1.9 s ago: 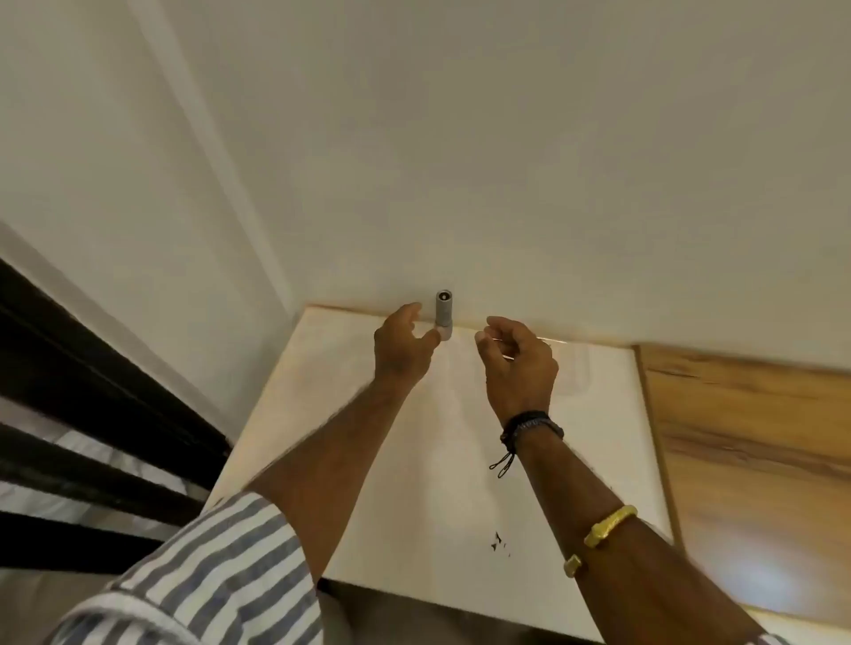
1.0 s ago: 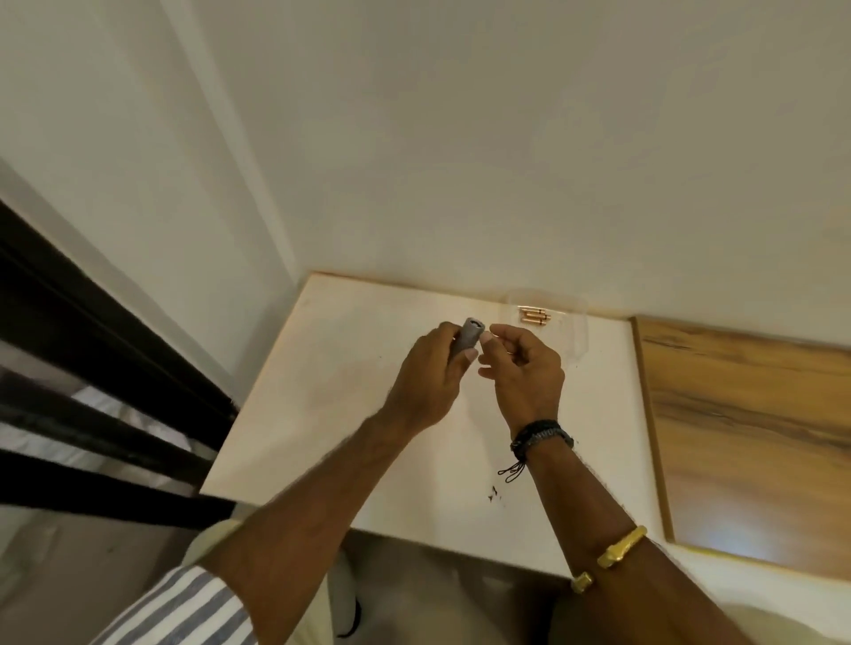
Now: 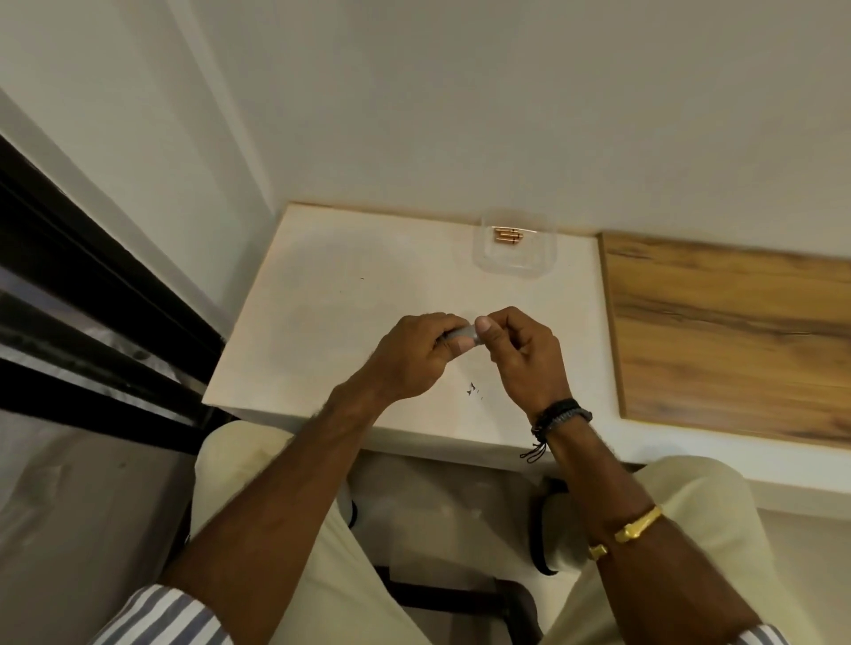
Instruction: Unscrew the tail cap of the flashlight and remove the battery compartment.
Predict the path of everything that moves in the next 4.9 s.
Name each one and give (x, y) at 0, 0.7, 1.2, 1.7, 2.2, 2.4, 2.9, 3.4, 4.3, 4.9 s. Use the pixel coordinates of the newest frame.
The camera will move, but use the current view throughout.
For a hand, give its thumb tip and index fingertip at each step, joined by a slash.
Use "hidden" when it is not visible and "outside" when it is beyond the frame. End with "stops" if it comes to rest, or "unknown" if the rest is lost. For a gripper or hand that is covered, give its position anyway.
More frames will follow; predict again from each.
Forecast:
grey flashlight tail cap: (479, 332) (473, 335) (478, 342) (483, 340) (478, 345) (483, 343) (477, 345) (474, 349) (508, 332) (502, 336)
left hand: (469, 333)/(467, 339) (458, 338)/(456, 332) (463, 346)/(460, 337) (461, 346)/(457, 339) (463, 349)/(463, 343) (459, 349)/(459, 339) (459, 351)/(459, 341) (457, 353)/(458, 343) (452, 344)/(454, 327) (461, 353)/(461, 332)
right hand: (481, 317)/(479, 332) (473, 324)/(475, 327) (478, 334)/(479, 335) (477, 346)/(477, 321) (474, 339)/(477, 335) (471, 353)/(475, 327) (474, 339)/(480, 330) (476, 339)/(478, 340) (504, 333)/(510, 329) (509, 331)/(503, 324)

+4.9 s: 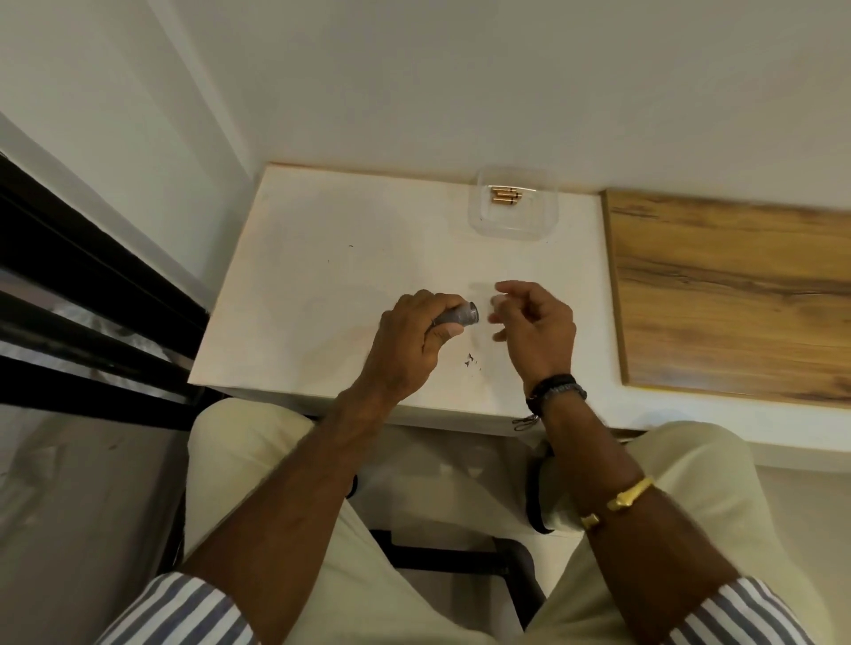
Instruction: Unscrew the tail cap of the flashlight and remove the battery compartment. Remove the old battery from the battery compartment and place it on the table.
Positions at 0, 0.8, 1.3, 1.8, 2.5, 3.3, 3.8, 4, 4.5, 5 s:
grey flashlight body: (453, 315) (446, 311) (423, 292) stops
black battery holder: hidden (478, 314) (481, 312) (482, 306) (457, 325) (468, 343) (461, 332) (459, 327) (469, 331) (466, 327)
silver battery with orange tip: hidden (478, 308) (482, 307) (484, 300) (461, 323) (474, 340) (497, 326) (532, 310) (520, 305) hidden
left hand: (457, 324)/(456, 302) (442, 317)/(445, 293) (422, 296)/(419, 279) (419, 301)/(402, 261) (454, 328)/(451, 303) (465, 339)/(465, 313) (459, 331)/(458, 311) (465, 335)/(456, 309) (473, 340)/(467, 314) (466, 331)/(468, 310)
right hand: (507, 300)/(501, 292) (494, 318)/(490, 307) (498, 320)/(498, 310) (501, 321)/(497, 309) (474, 346)/(471, 333) (480, 331)/(482, 328) (507, 313)/(515, 310) (536, 313)/(540, 302) (525, 304)/(527, 300) (509, 306)/(501, 298)

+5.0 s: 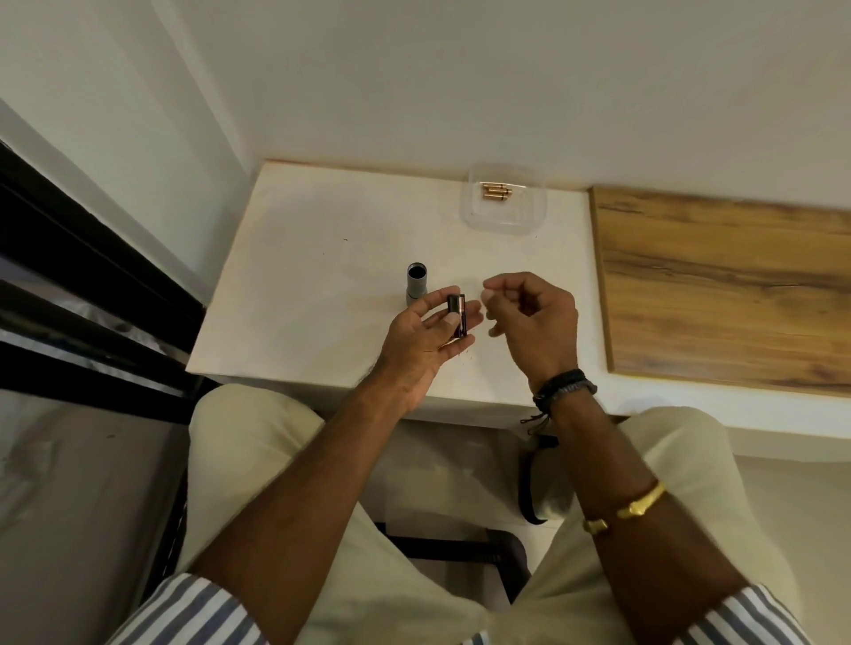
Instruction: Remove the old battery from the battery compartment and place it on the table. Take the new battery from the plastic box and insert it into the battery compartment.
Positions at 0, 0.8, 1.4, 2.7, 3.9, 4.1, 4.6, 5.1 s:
black battery holder: (456, 315) (460, 321) (466, 325) (455, 315) (458, 323) (458, 325) (466, 334) (467, 336)
black and copper battery: (461, 315) (465, 317) (475, 322) (514, 303) hidden hidden hidden hidden
copper-gold battery: hidden hidden hidden hidden (463, 320) (463, 323) (468, 338) (471, 340)
left hand: (456, 319)/(459, 298) (456, 322)/(459, 296) (461, 322)/(465, 305) (452, 315)/(454, 292) (453, 322)/(455, 301) (453, 325)/(455, 303) (460, 327)/(462, 310) (463, 330)/(466, 315)
right hand: (497, 294)/(490, 286) (477, 313)/(471, 307) (480, 311)/(487, 310) (513, 289)/(510, 284) (470, 315)/(466, 308) (470, 319)/(468, 311) (474, 313)/(478, 319) (482, 316)/(482, 325)

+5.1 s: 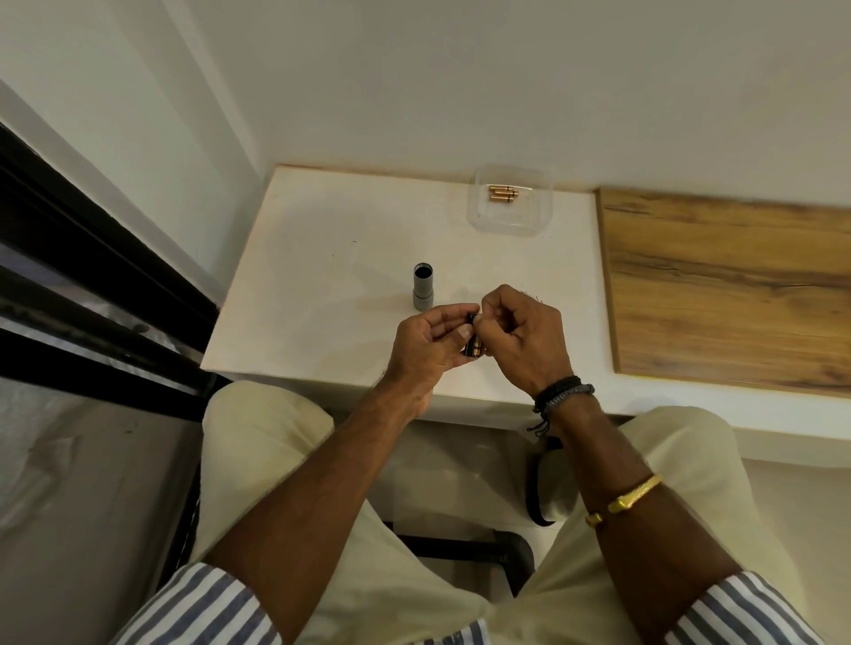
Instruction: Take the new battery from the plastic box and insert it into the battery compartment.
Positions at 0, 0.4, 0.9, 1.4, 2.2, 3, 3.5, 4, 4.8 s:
black battery holder: (472, 334) (465, 321) (469, 332) (459, 316) (470, 323) (467, 317) (459, 314) (460, 319) (462, 328)
copper-gold battery: (476, 338) (471, 316) (467, 313) (463, 310) (473, 331) (472, 318) (462, 310) (465, 316) (466, 331)
left hand: (467, 329)/(471, 314) (457, 318)/(463, 301) (463, 322)/(465, 307) (451, 310)/(457, 294) (461, 323)/(470, 301) (459, 312)/(464, 294) (449, 306)/(455, 295) (452, 308)/(456, 303) (458, 315)/(462, 301)
right hand: (486, 314)/(487, 323) (479, 320)/(477, 313) (479, 312)/(479, 316) (463, 314)/(472, 309) (476, 324)/(478, 312) (484, 325)/(479, 309) (468, 329)/(463, 289) (472, 326)/(474, 300) (476, 312)/(477, 313)

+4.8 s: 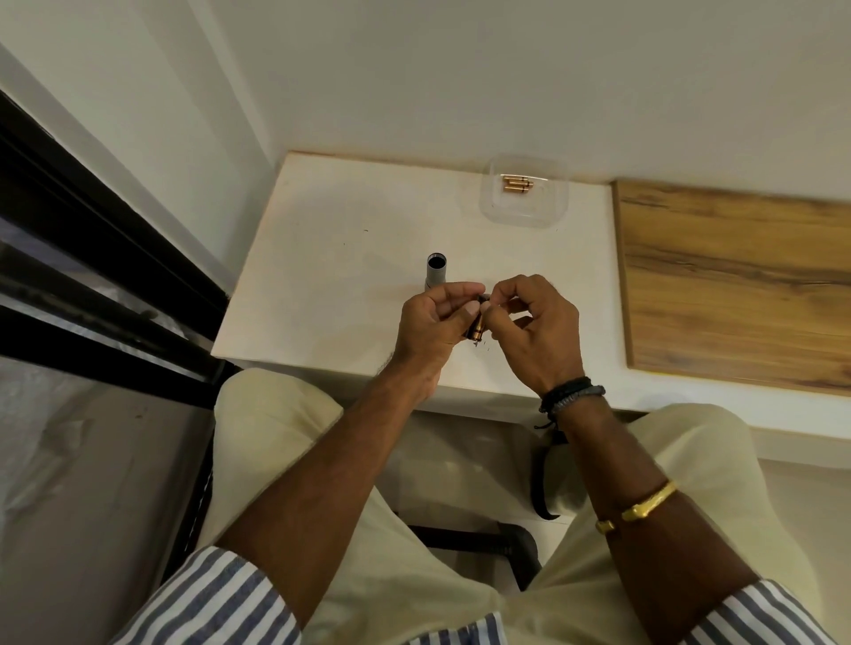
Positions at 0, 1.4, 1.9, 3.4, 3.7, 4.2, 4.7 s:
black battery holder: (476, 321) (478, 305) (475, 319) (470, 313) (479, 309) (487, 299) (496, 291)
copper-gold battery: (480, 323) (480, 297) (482, 307) (554, 291) (562, 289) (544, 292) (538, 287)
left hand: (471, 307)/(476, 293) (482, 308)/(482, 296) (470, 299)/(484, 284) (463, 304)/(473, 292) (473, 309)/(478, 292) (482, 303)/(482, 288) (491, 294)/(489, 277)
right hand: (491, 304)/(492, 305) (498, 294)/(494, 300) (491, 305)/(481, 296) (561, 291)/(563, 280) (565, 291)/(560, 275) (555, 284)/(550, 270) (528, 178)/(515, 169)

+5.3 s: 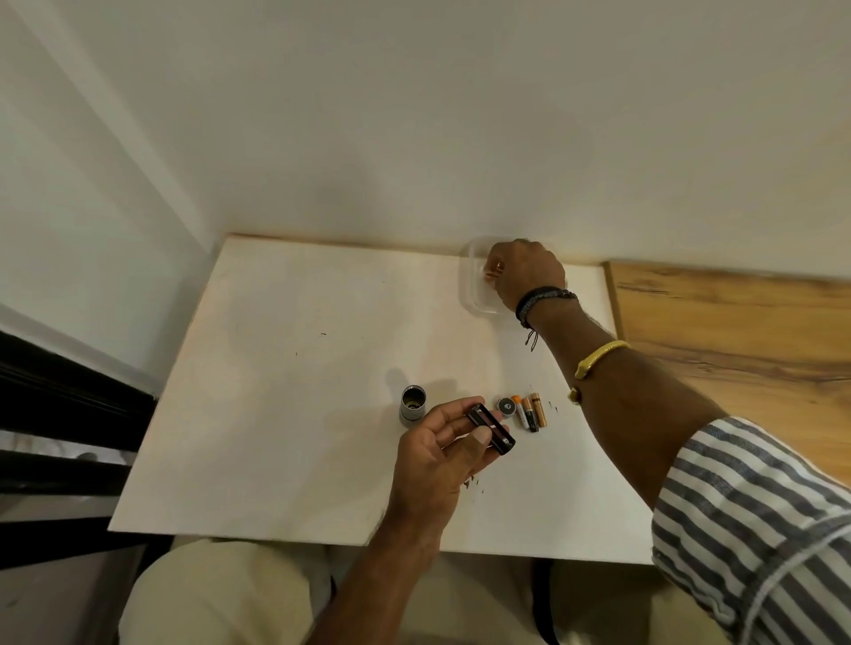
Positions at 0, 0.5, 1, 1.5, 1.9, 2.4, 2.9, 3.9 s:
black battery holder: (489, 428) (486, 429) (482, 430) (487, 444) (487, 465) (494, 474) (486, 477) (477, 438)
gold battery: hidden hidden (511, 272) (517, 444) (519, 466) (513, 480) (492, 479) hidden
left hand: (483, 432)/(480, 405) (478, 433)/(476, 405) (473, 434)/(474, 408) (476, 451)/(479, 414) (475, 472)/(476, 429) (484, 479)/(483, 434) (480, 478)/(481, 438) (471, 437)/(474, 414)
right hand: (508, 273)/(492, 269) (496, 274)/(481, 280) (517, 273)/(510, 268) (532, 474)/(523, 439) (545, 466)/(546, 448) (530, 459)/(530, 450) (505, 476)/(495, 450) (488, 268)/(492, 272)

